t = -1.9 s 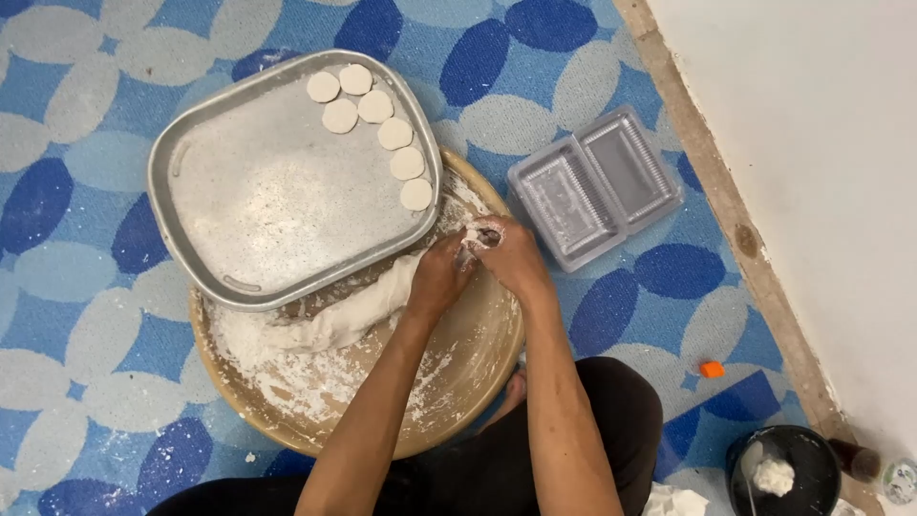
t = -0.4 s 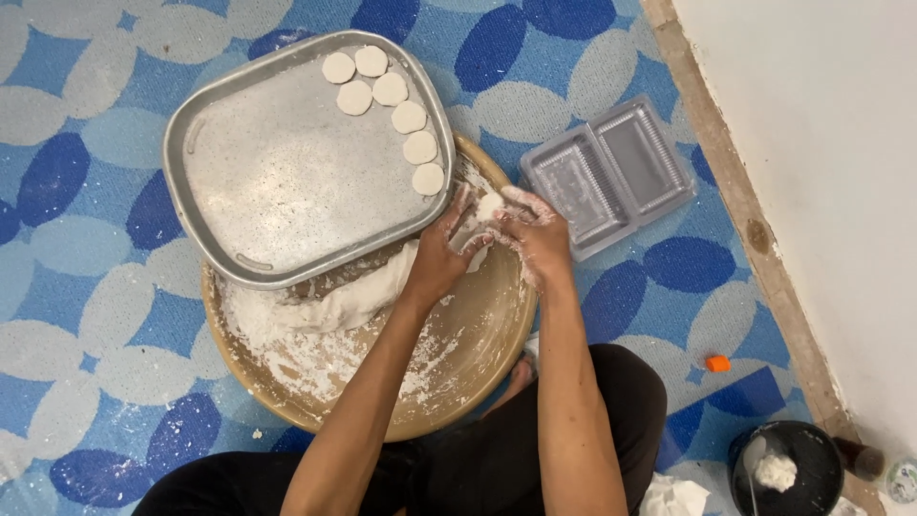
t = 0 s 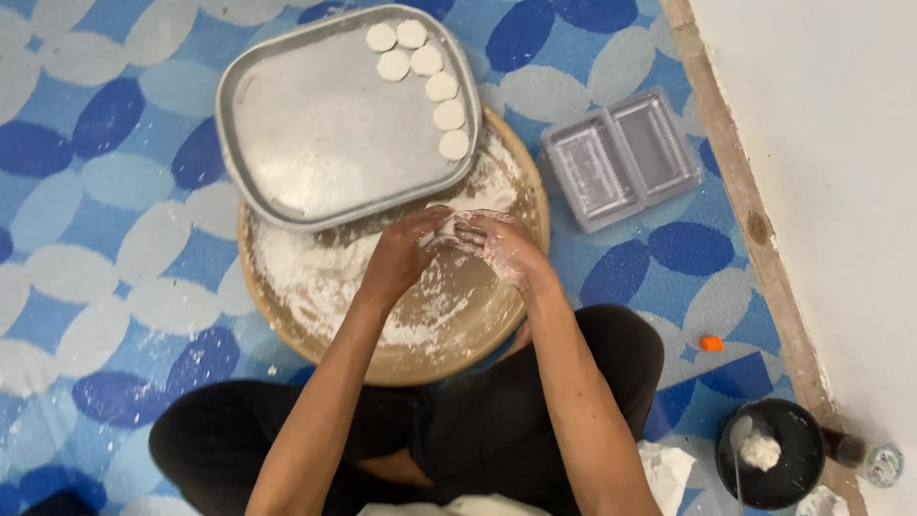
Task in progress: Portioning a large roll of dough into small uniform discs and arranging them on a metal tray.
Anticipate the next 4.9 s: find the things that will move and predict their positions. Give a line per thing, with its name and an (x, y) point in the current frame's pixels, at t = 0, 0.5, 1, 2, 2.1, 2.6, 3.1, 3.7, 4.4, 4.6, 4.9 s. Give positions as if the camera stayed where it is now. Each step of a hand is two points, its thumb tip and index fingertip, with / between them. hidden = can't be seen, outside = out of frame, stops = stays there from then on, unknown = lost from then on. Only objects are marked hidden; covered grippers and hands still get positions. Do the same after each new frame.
small white dough piece: (449, 229) (397, 315) (400, 313) (406, 310) hidden hidden hidden (423, 283) (416, 305) (414, 311) hidden
left hand: (448, 242)/(452, 218) (384, 308)/(390, 296) (379, 314)/(381, 298) (360, 301)/(361, 297) (355, 301)/(358, 297) (344, 295)/(348, 293) (344, 293)/(348, 292) (344, 290)/(348, 290) (353, 291)/(354, 288) (351, 291)/(353, 288) (360, 296)/(361, 294)
right hand: (467, 221)/(474, 218) (398, 347)/(386, 310) (388, 365)/(375, 332) (421, 326)/(405, 283) (416, 352)/(387, 308) (386, 370)/(392, 321) (381, 355)/(379, 305) (410, 304)/(442, 264) (393, 339)/(403, 292) (408, 311)/(427, 269) (408, 309)/(393, 289)

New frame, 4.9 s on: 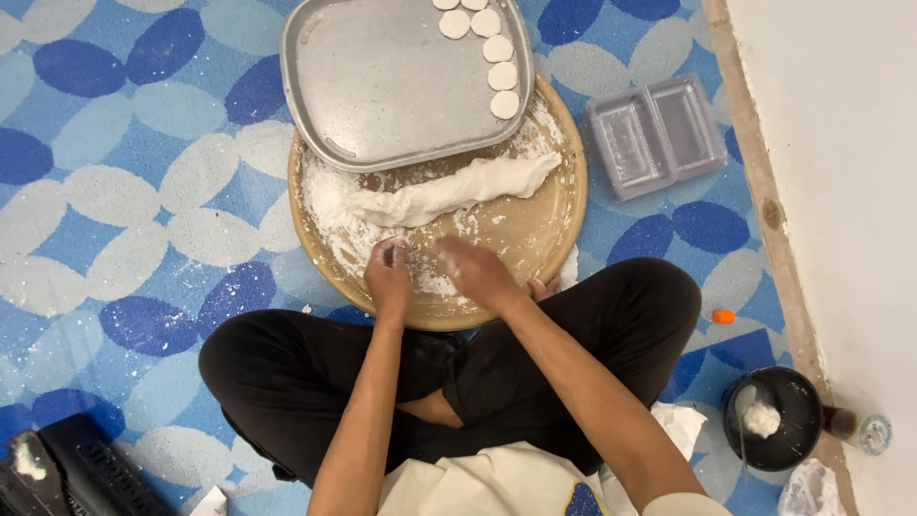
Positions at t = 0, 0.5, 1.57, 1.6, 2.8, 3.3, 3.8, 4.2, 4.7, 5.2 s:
left hand: (404, 245)/(403, 245) (497, 268)/(481, 232) (486, 269)/(444, 239) (487, 266)/(445, 235) (477, 275)/(451, 242) (495, 293)/(468, 253) (494, 277)/(474, 238) (499, 275)/(473, 238) (477, 289)/(484, 248) (463, 253)/(429, 232)
right hand: (450, 260)/(437, 241) (518, 214)/(518, 191) (510, 203)/(503, 189) (511, 203)/(504, 189) (499, 209)/(491, 197) (501, 209)/(494, 197) (499, 208)/(492, 195) (504, 205)/(497, 192) stops

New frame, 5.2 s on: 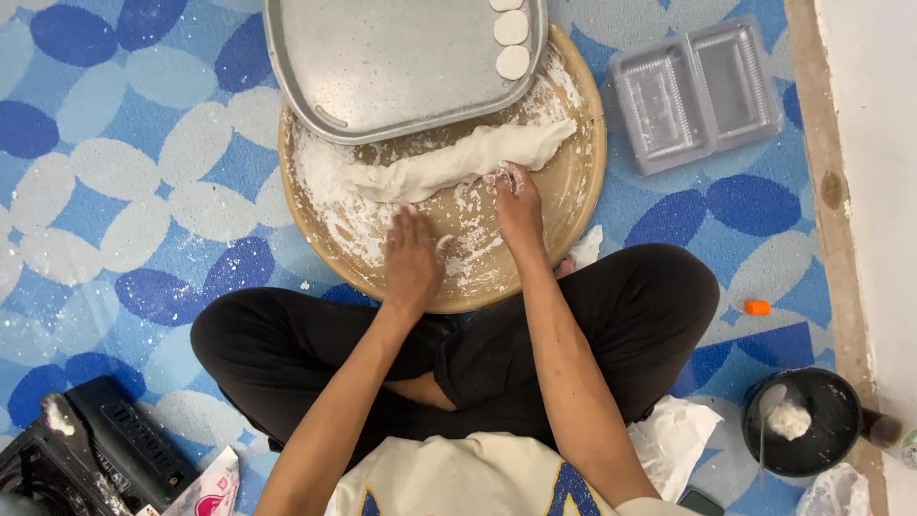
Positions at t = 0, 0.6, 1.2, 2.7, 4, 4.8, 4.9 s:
small white dough piece: hidden hidden (413, 225) (430, 228) (434, 231) (435, 239) (438, 241)
left hand: (452, 236)/(419, 211) (432, 254)/(439, 232) (402, 227)/(403, 223) (433, 241)/(421, 226) (438, 243)/(420, 214) (424, 230)/(419, 233) (427, 231)/(422, 222)
right hand: (499, 187)/(496, 171) (501, 183)/(501, 169) (429, 247)/(417, 218) (432, 231)/(435, 213) (441, 238)/(446, 221) (443, 233)/(447, 215) (444, 232)/(449, 213)

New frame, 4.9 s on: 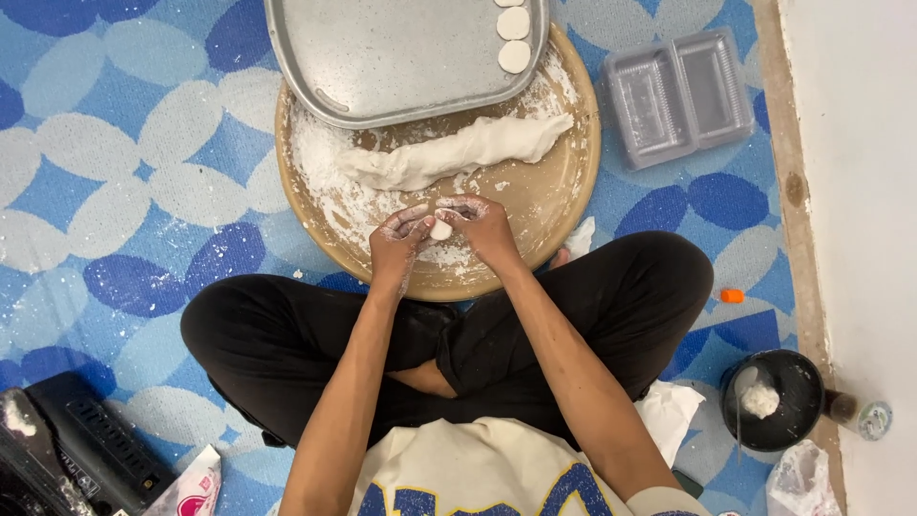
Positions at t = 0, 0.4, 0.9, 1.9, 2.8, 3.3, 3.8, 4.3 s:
small white dough piece: (440, 229) (432, 217) (435, 228) (438, 214) (439, 228) (433, 218) (431, 213) (437, 219)

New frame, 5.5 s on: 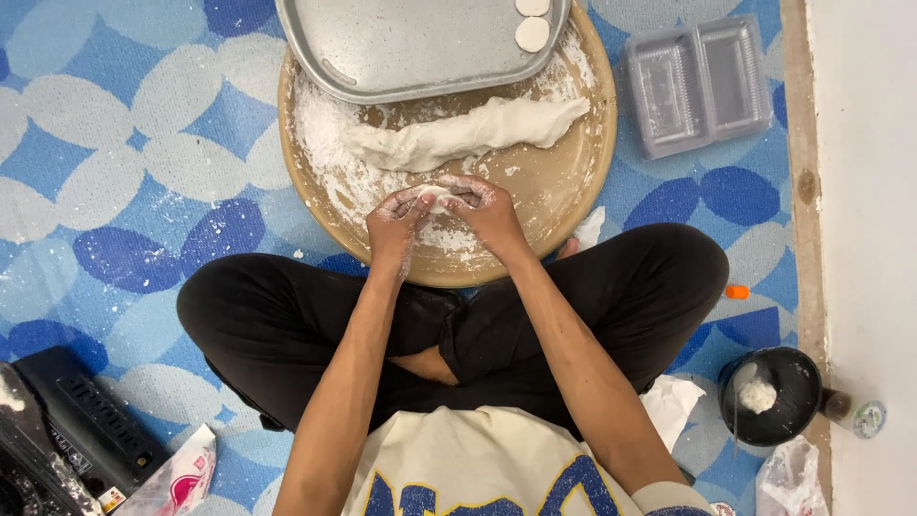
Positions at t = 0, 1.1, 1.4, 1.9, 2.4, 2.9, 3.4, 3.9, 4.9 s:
small white dough piece: (437, 198) (434, 190) (438, 196) (435, 190) (431, 189) (436, 195) (439, 199) (437, 196) (467, 172)
left hand: (427, 197)/(420, 192) (427, 203)/(417, 191) (427, 198)/(422, 196) (425, 198)/(420, 192) (425, 197)/(416, 186) (430, 196)/(426, 192) (430, 200)/(424, 189) (422, 199)/(423, 191) (460, 177)/(447, 163)
right hand: (444, 208)/(448, 181) (444, 208)/(458, 169) (440, 206)/(449, 178) (436, 204)/(447, 175) (443, 208)/(452, 179) (443, 206)/(452, 181) (441, 205)/(449, 186) (444, 200)/(449, 179) (466, 182)/(479, 162)

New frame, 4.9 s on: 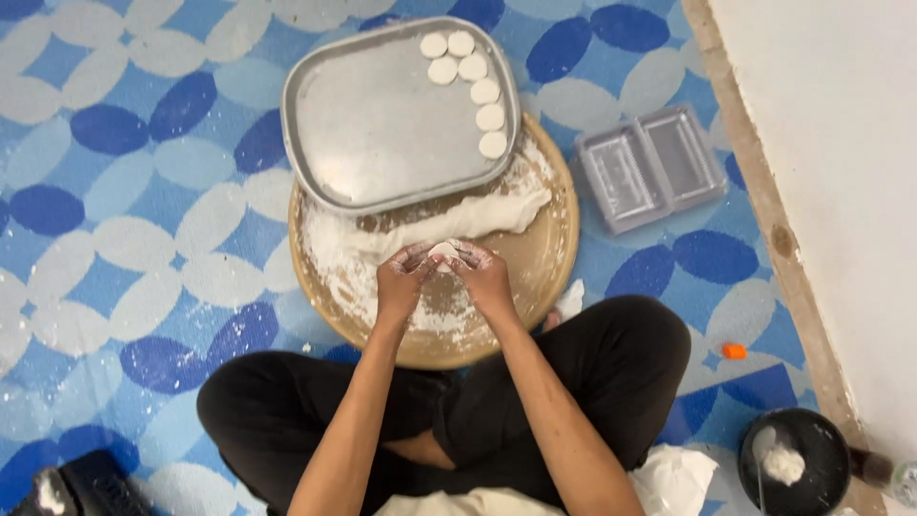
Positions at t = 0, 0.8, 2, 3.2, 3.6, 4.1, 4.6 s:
long white dough roll: (451, 224) (451, 224) (424, 236) (397, 228) (393, 230) (400, 226) (401, 220)
small white dough piece: (443, 255) (459, 118) (462, 109) stops
left hand: (440, 258)/(430, 247) (448, 136)/(445, 132) (499, 243)/(491, 208) (473, 243)/(467, 214) (476, 242)/(471, 211) (477, 245)/(473, 211) (480, 230)/(475, 210)
right hand: (446, 263)/(458, 244) (470, 128)/(466, 120) (545, 215)/(537, 190) (502, 282)/(501, 250) (499, 260)/(498, 245) (492, 299)/(491, 260) (470, 314)/(476, 270)

